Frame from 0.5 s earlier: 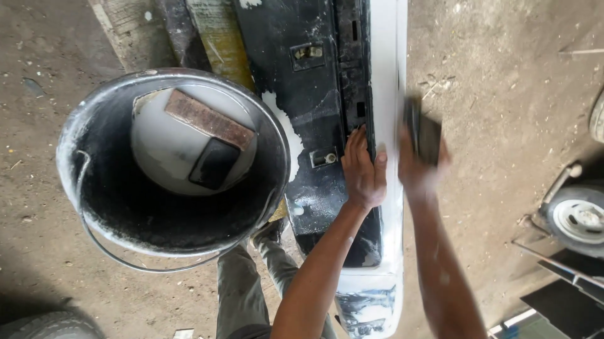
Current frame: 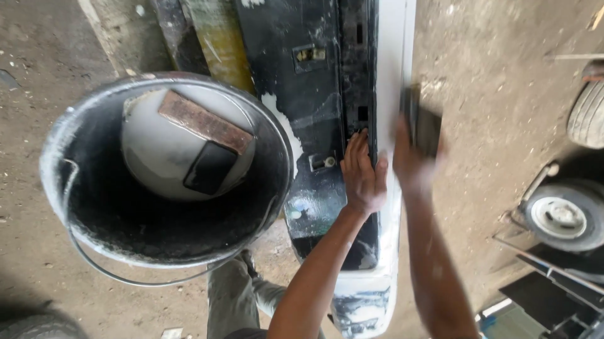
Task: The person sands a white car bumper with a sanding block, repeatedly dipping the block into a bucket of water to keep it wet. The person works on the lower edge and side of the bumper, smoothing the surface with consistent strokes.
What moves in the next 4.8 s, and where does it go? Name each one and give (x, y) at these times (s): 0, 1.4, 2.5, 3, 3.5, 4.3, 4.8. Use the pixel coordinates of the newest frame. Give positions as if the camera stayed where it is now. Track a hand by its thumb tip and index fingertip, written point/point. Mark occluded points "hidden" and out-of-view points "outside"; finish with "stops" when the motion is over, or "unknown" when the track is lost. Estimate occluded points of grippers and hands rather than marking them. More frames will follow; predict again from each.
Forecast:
sanding block wrapped in dark sandpaper: (423, 125) (440, 84) (424, 155) (420, 163) (409, 165) (442, 72) (423, 113)
right hand: (401, 126)/(411, 120) (407, 100)/(421, 92) (400, 150)/(409, 147) (399, 151)/(416, 148) (397, 149)/(403, 146) (411, 102)/(431, 87) (400, 138)/(406, 137)

